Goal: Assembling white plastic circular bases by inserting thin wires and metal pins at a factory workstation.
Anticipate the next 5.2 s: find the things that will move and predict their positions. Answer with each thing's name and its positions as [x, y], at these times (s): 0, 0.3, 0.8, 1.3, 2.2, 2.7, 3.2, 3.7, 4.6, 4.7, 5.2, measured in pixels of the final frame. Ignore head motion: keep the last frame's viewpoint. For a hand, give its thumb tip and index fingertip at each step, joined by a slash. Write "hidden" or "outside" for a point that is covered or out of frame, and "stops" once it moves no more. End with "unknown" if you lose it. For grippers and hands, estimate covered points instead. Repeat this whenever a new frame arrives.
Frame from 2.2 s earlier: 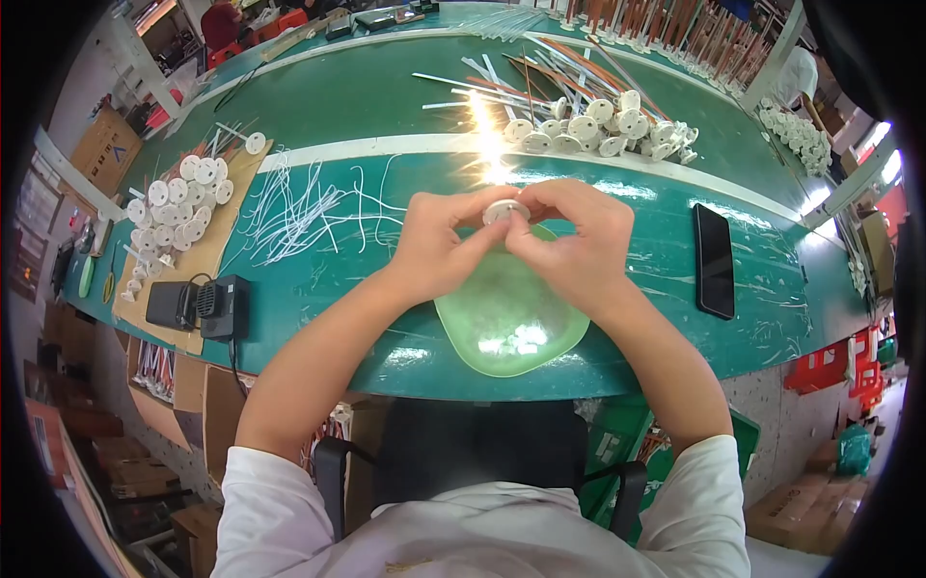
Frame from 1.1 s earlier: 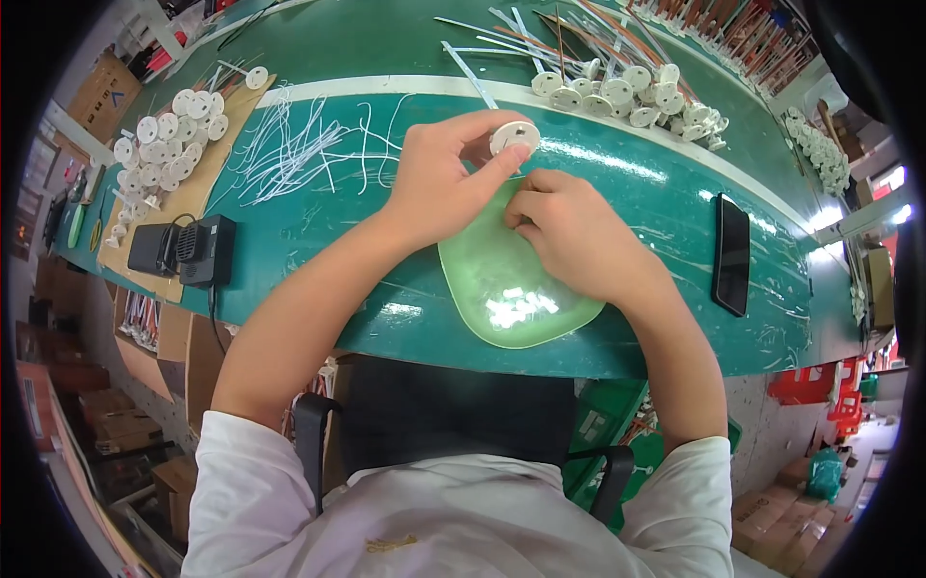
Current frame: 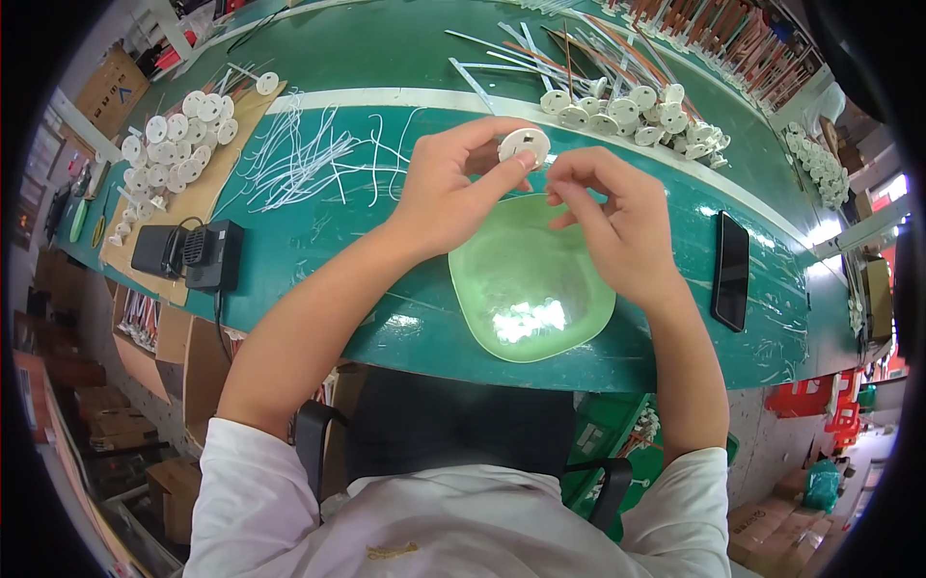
white round base with LED strip: [524, 147] [532, 170] [515, 149] [526, 147] [538, 154] [531, 159] [211, 28] hidden hidden hidden hidden
white round base with LED strip: hidden hidden hidden hidden hidden hidden hidden hidden [562, 123] [530, 136] [536, 169]
left hand: [537, 161]/[542, 134] [546, 184]/[549, 151] [537, 164]/[544, 135] [533, 164]/[543, 124] [534, 187]/[544, 123] [546, 190]/[549, 133] [203, 38]/[214, 18] [164, 95]/[163, 79] [534, 156]/[519, 136] [533, 159]/[522, 138] [535, 165]/[564, 167]
right hand: [559, 195]/[555, 175] [564, 190]/[581, 161] [556, 185]/[558, 163] [568, 177]/[563, 167] [577, 186]/[578, 175] [574, 185]/[572, 171] [584, 174]/[578, 155] [539, 203]/[543, 195] [579, 134]/[579, 118] [567, 157]/[564, 142] [571, 183]/[573, 164]

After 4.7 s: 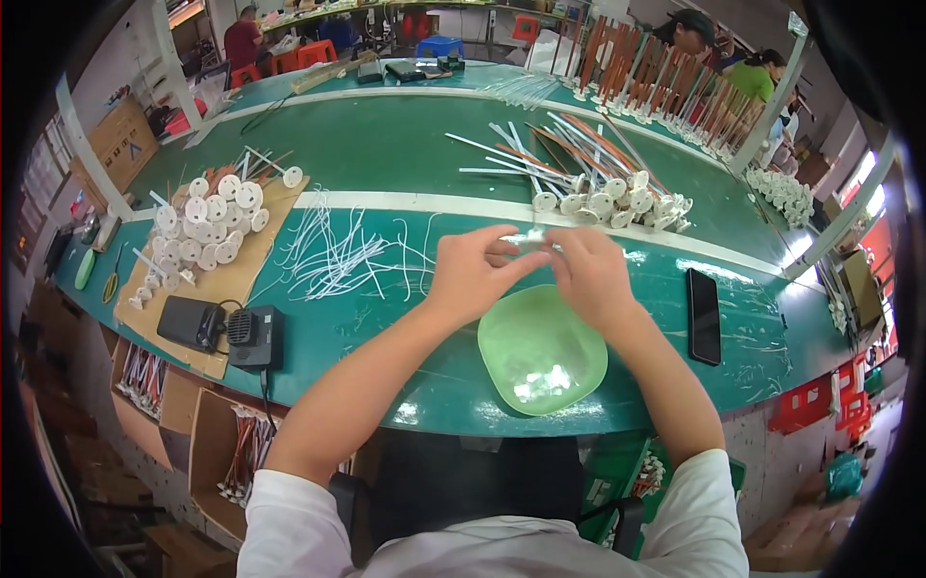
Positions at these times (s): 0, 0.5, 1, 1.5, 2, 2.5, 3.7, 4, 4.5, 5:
white round base with LED strip: [530, 238] [541, 269] [516, 239] [527, 254] [518, 239] [511, 242] [510, 255] [509, 253] [545, 253] [547, 261]
left hand: [534, 258]/[523, 239] [540, 266]/[560, 264] [511, 227]/[506, 195] [541, 271]/[545, 241] [543, 276]/[531, 218] [533, 277]/[526, 225] [532, 274]/[524, 239] [532, 273]/[526, 236] [539, 276]/[550, 228] [534, 282]/[548, 243]
right hand: [559, 252]/[557, 241] [567, 277]/[568, 264] [541, 349]/[536, 330] [540, 319]/[537, 312] [556, 264]/[553, 259] [550, 279]/[547, 268] [547, 284]/[544, 278] [550, 282]/[545, 279] [576, 269]/[577, 263] [563, 278]/[562, 270]

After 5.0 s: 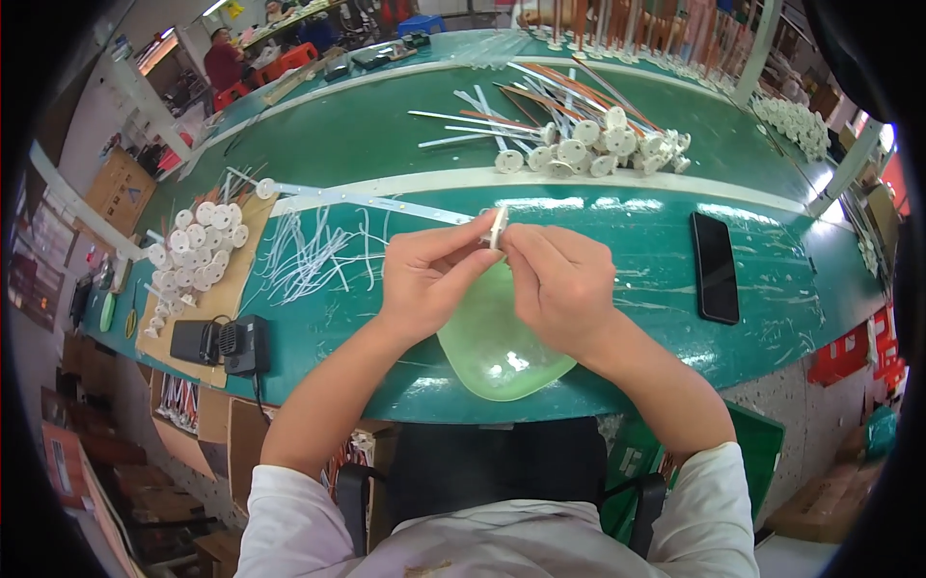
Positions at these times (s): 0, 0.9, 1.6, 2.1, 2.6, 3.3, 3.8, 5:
white round base with LED strip: hidden hidden [612, 107] [530, 205] [494, 244] [493, 256] [493, 263] [495, 251]
left hand: [486, 253]/[492, 208] [221, 185]/[222, 166] [461, 208]/[460, 205] [508, 251]/[497, 183] [494, 257]/[499, 203] [500, 276]/[507, 244] [490, 276]/[511, 233] [471, 249]/[478, 234]
right hand: [511, 245]/[504, 237] [512, 236]/[522, 233] [607, 106]/[614, 94] [528, 205]/[533, 186] [510, 253]/[509, 222] [510, 261]/[514, 251] [506, 269]/[510, 255] [527, 248]/[517, 238]

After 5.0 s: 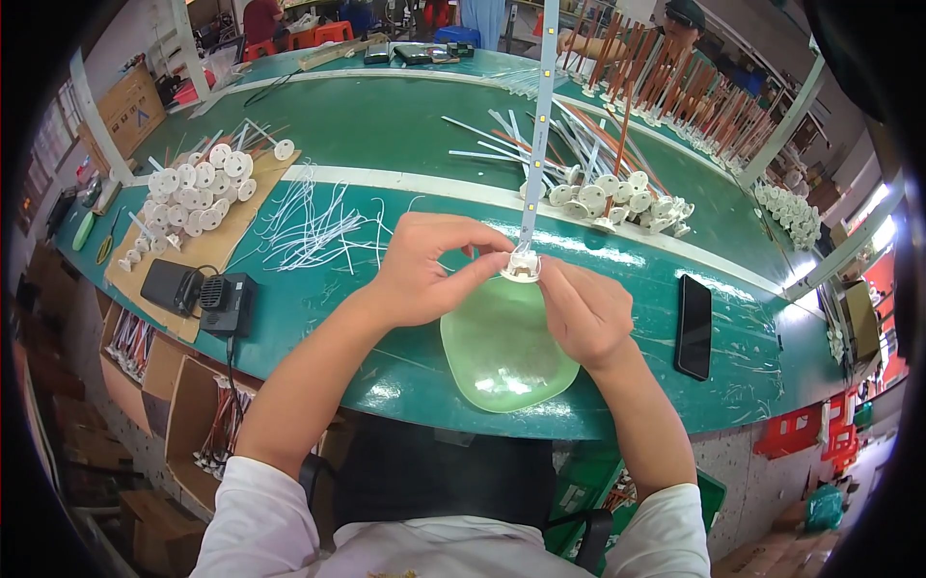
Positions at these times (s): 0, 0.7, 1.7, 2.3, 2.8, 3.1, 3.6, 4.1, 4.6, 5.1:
white round base with LED strip: [521, 267] [508, 278] [519, 268] [511, 265] [599, 209] [752, 273] [547, 120] [404, 96] [392, 86] [388, 85]
left hand: [499, 260]/[510, 247] [515, 277]/[501, 263] [529, 275]/[518, 264] [529, 278]/[520, 270] [449, 197]/[446, 205] [464, 203]/[458, 209] [474, 216]/[463, 221] [481, 228]/[467, 231] [472, 246]/[460, 231] [476, 248]/[466, 234]
right hand: [548, 271]/[545, 260] [529, 284]/[536, 276] [530, 285]/[544, 273] [531, 283]/[532, 258] [595, 252]/[596, 234] [749, 284]/[752, 271] [569, 136]/[565, 122] [410, 104]/[405, 102] [398, 91]/[394, 89] [400, 92]/[395, 88]

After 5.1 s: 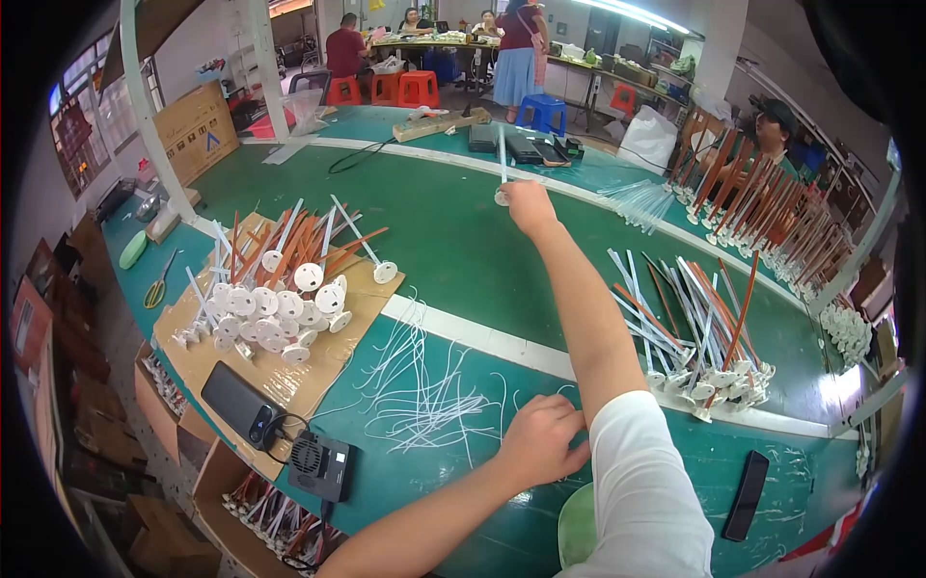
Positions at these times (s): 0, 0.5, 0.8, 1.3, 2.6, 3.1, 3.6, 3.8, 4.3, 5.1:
white round base with LED strip: [503, 195] [471, 200] stops
white round base with orange-backed LED strip: [703, 413] [703, 413] [708, 398] [714, 371] [643, 502] [637, 506] [630, 488] [636, 484] [612, 514] [644, 515]
left hand: [593, 440]/[586, 426] [597, 435]/[585, 428] [611, 414]/[597, 419] [614, 421]/[602, 425] [625, 493]/[647, 472] [623, 493]/[640, 474] [623, 473]/[630, 449] [626, 475]/[631, 449] [621, 489]/[645, 474] [617, 493]/[670, 467]
right hand: [513, 200]/[507, 194] [493, 202]/[488, 196] [624, 276]/[631, 270] [715, 333]/[717, 332] [644, 485]/[654, 476] [641, 488]/[646, 483] [632, 478]/[641, 459] [634, 477]/[642, 456] [622, 505]/[625, 508] [650, 499]/[659, 502]

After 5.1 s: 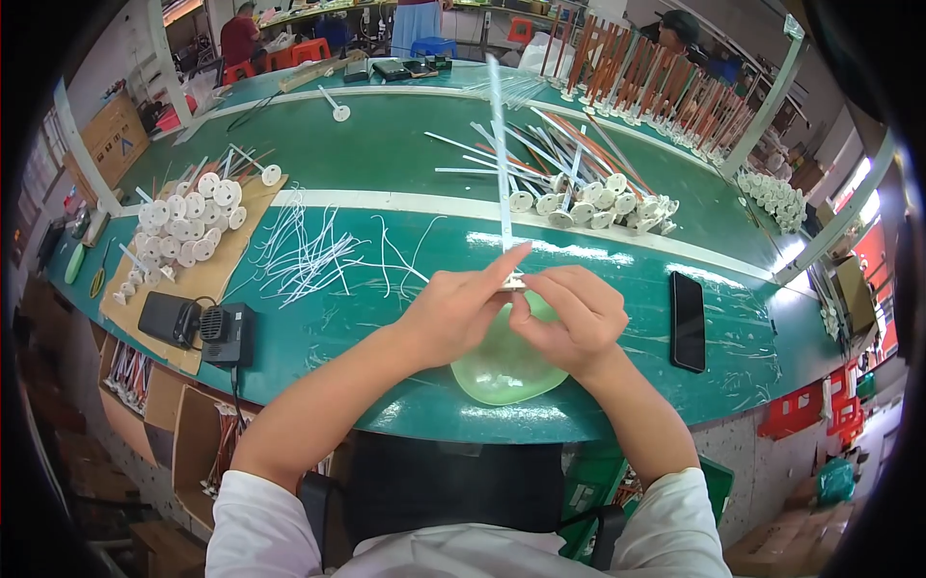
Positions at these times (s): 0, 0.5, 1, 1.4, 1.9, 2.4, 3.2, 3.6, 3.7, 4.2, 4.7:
white round base with orange-backed LED strip: [511, 282] [504, 290] [500, 283] [484, 266] [487, 273] [485, 274] [472, 261] [472, 260] [475, 261] [481, 274] [485, 295]
left hand: [501, 299]/[532, 240] [498, 304]/[528, 242] [496, 297]/[524, 246] [497, 285]/[513, 244] [499, 284]/[509, 260] [500, 285]/[508, 259] [496, 273]/[494, 244] [498, 271]/[494, 246] [500, 272]/[496, 246] [506, 285]/[505, 260] [498, 290]/[508, 278]
right hand: [532, 288]/[533, 277] [525, 295]/[529, 285] [525, 286]/[526, 276] [513, 290]/[522, 258] [502, 365]/[496, 351] [501, 336]/[494, 331] [514, 282]/[511, 265] [526, 279]/[517, 260] [530, 277]/[519, 259] [518, 274]/[521, 270] [518, 281]/[520, 282]

